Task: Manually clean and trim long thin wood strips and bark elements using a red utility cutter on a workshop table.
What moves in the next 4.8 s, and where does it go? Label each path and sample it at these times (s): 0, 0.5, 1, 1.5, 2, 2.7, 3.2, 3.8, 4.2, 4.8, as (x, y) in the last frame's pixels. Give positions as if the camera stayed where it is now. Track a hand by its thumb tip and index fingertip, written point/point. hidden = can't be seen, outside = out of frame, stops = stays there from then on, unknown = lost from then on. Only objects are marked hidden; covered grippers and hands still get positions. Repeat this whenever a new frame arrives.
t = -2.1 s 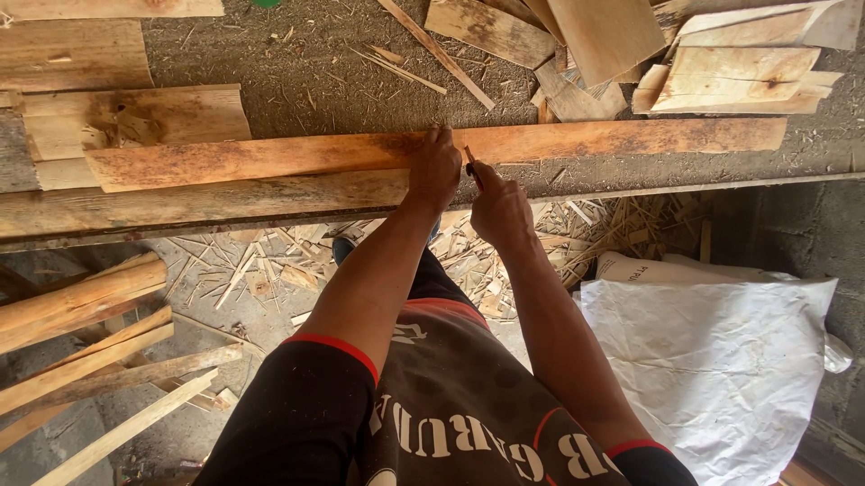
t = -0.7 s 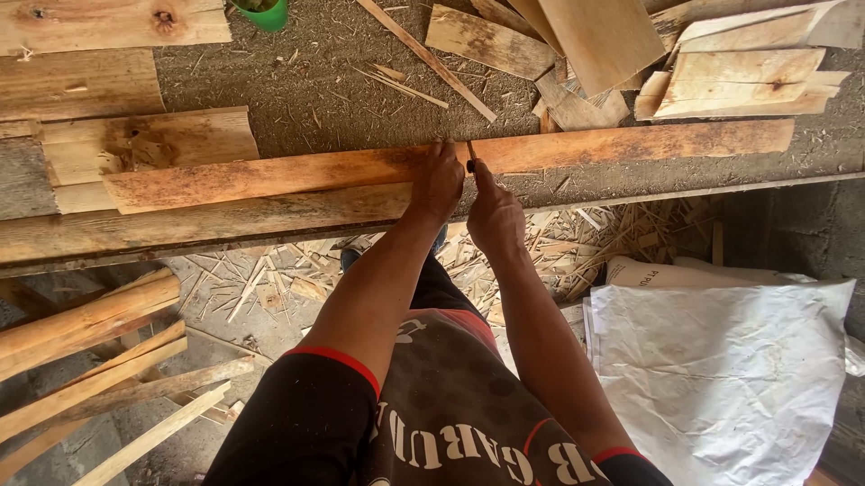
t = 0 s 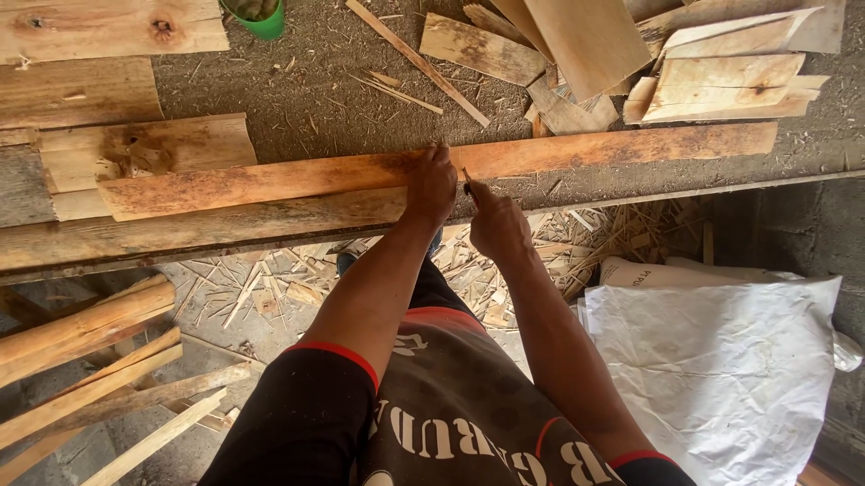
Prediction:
red utility cutter: (470, 188) (477, 196) (471, 171) (467, 168) (465, 175) (467, 201) (467, 171) (463, 172) (459, 165) (474, 219)
right hand: (484, 212)/(472, 186) (486, 213)/(479, 189) (481, 195)/(477, 166) (481, 202)/(476, 167) (479, 201)/(465, 175) (474, 232)/(469, 194) (476, 197)/(475, 168) (477, 209)/(475, 171) (475, 194)/(463, 163) (478, 243)/(496, 214)

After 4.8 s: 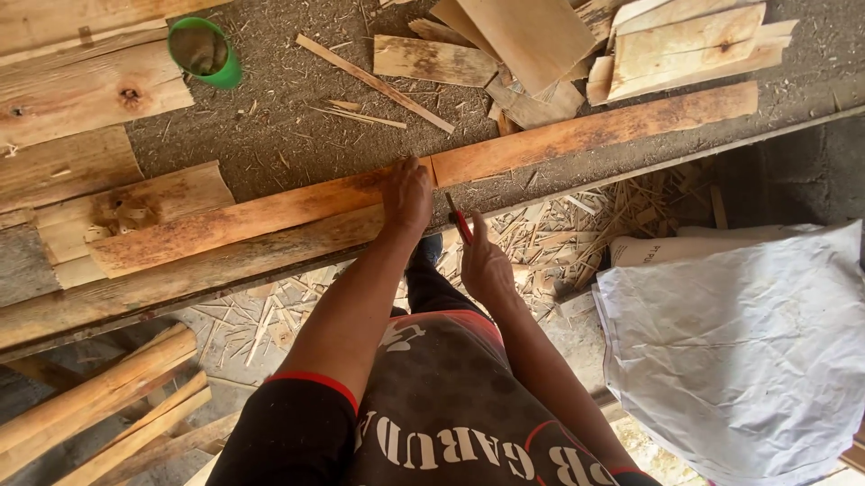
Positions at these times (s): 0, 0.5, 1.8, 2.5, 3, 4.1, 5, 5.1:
red utility cutter: (461, 223) (473, 189) (478, 169) (575, 163) (557, 154) (538, 188) stops
orange-brown wood strip offcut: (264, 215) (266, 224) (230, 115) outside outside outside outside outside
left hand: (418, 183)/(421, 189) (408, 183)/(412, 164) (464, 201)/(467, 146) (510, 149)/(482, 108) (431, 89)/(427, 70) outside outside outside
right hand: (468, 245)/(481, 214) (480, 204)/(482, 196) (459, 187)/(456, 195) (552, 176)/(546, 175) (540, 171)/(536, 171) (519, 200)/(521, 193) (505, 194)/(504, 191) (505, 196)/(501, 194)

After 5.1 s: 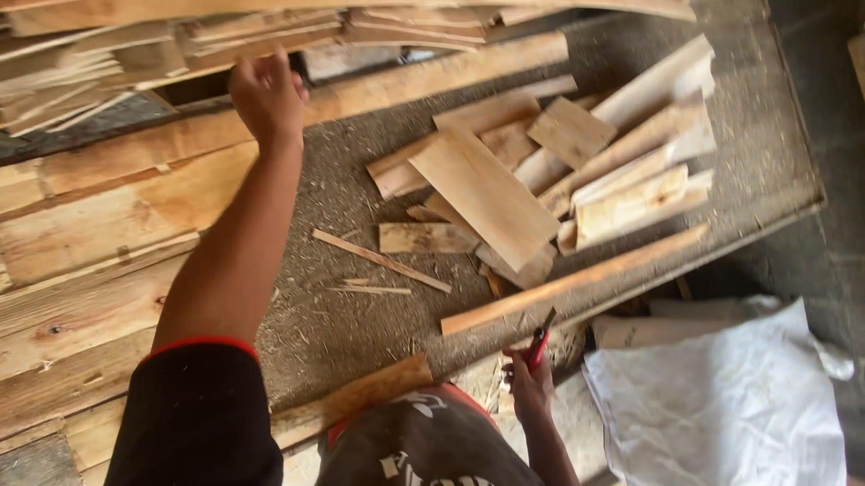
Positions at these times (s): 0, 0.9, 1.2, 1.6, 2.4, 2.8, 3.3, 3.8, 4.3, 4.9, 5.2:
red utility cutter: (538, 344) (573, 343) (587, 337) (587, 346) (485, 346) (483, 324) (431, 317) (417, 316) (419, 314) (420, 319) (423, 321)
long orange-brown wood strip: (577, 279) (571, 285) (541, 319) (525, 349) (328, 354) (288, 291) (324, 247) (335, 243) (329, 234) stops
left hand: (276, 46)/(276, 70) (470, 347)/(466, 333) (426, 393)/(431, 386) (426, 436)/(440, 413) (508, 394)/(483, 350) (381, 324)/(372, 337) (362, 290)/(354, 296) stops
right hand: (514, 355)/(510, 352) (549, 343)/(551, 346) (559, 334)/(563, 342) (564, 345)/(574, 333) (482, 362)/(497, 360) (488, 348)/(480, 321) (447, 327)/(429, 302) (436, 324)/(418, 301) (438, 326)/(419, 306) stops

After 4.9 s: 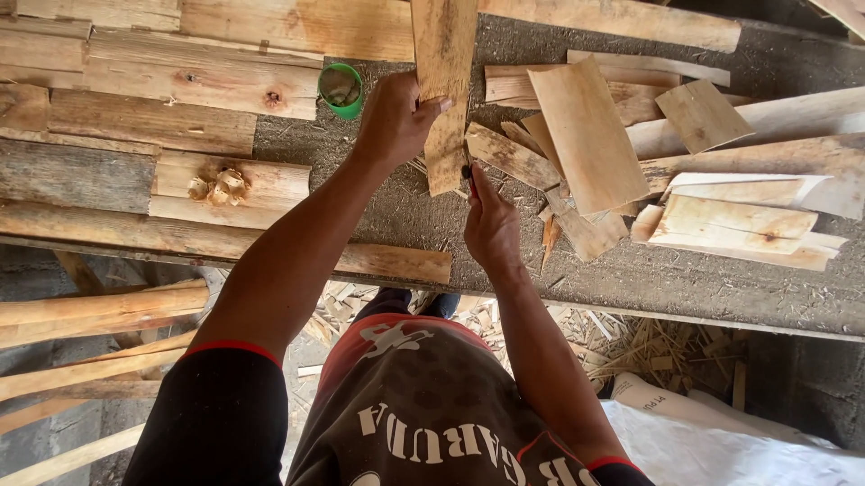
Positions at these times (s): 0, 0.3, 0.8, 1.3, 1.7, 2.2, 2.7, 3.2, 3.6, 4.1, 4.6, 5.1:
red utility cutter: (469, 173) (471, 173) (477, 165) (475, 180) (483, 163) (466, 179) (475, 162) (467, 174) (477, 214) (502, 186) (518, 203) (518, 203)
long orange-brown wood strip: (443, 47) (443, 49) (445, 54) (444, 53) (442, 48) (436, 47) (442, 48) (441, 49) (374, 47) (310, 65) (443, 111) (492, 194)
left hand: (444, 99)/(434, 106) (445, 101)/(432, 111) (447, 100)/(435, 106) (442, 100)/(429, 107) (441, 99)/(434, 104) (439, 99)/(434, 101) (438, 101)/(433, 100) (441, 91)/(436, 92) (395, 77)/(391, 73) (315, 65)/(333, 63) (425, 162)/(398, 114) (461, 231)/(455, 211)
right hand: (483, 190)/(477, 165) (484, 189)/(479, 163) (483, 187)/(480, 160) (486, 193)/(481, 165) (490, 187)/(487, 157) (482, 191)/(474, 167) (482, 187)/(480, 160) (479, 195)/(476, 169) (487, 219)/(488, 217) (511, 208)/(512, 182) (502, 201)/(519, 173) (480, 236)/(491, 208)

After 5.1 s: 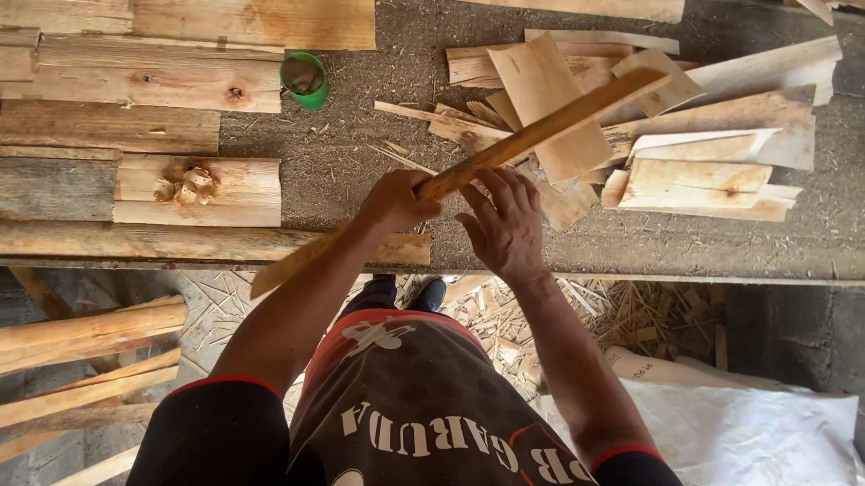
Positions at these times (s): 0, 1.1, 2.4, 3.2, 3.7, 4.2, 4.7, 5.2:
long orange-brown wood strip: (466, 171) (543, 259) (579, 274) (573, 264) stops
left hand: (440, 210)/(433, 192) (437, 262)/(426, 211) (408, 263)/(415, 244) (412, 267)/(424, 247) stops
right hand: (458, 208)/(465, 179) (567, 278)/(570, 246) (520, 284)/(517, 251) (514, 275)/(509, 243) (514, 270)/(508, 243) stops

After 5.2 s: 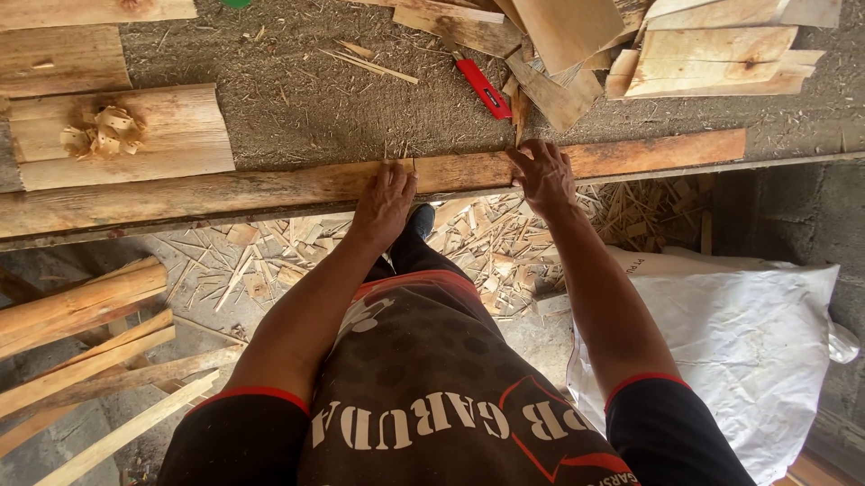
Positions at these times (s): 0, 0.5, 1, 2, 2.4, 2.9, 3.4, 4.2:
red utility cutter: (481, 86) (481, 86) (481, 86) (481, 86) (481, 86) (481, 86) (481, 86) (484, 57)
long orange-brown wood strip: (581, 162) (586, 158) (578, 163) (575, 162) (583, 161) (579, 150) (576, 152) (585, 142)
left hand: (402, 198)/(413, 170) (407, 199)/(415, 170) (408, 200)/(412, 172) (403, 203)/(403, 183) (365, 203)/(356, 185) (352, 204)/(334, 177) (350, 205)/(337, 177) (345, 207)/(335, 174)
right hand: (513, 178)/(505, 154) (511, 177)/(508, 151) (482, 176)/(477, 155) (426, 168)/(433, 165) (427, 170)/(434, 165) (426, 170)/(438, 162) (440, 163)/(440, 162) (494, 77)/(505, 61)

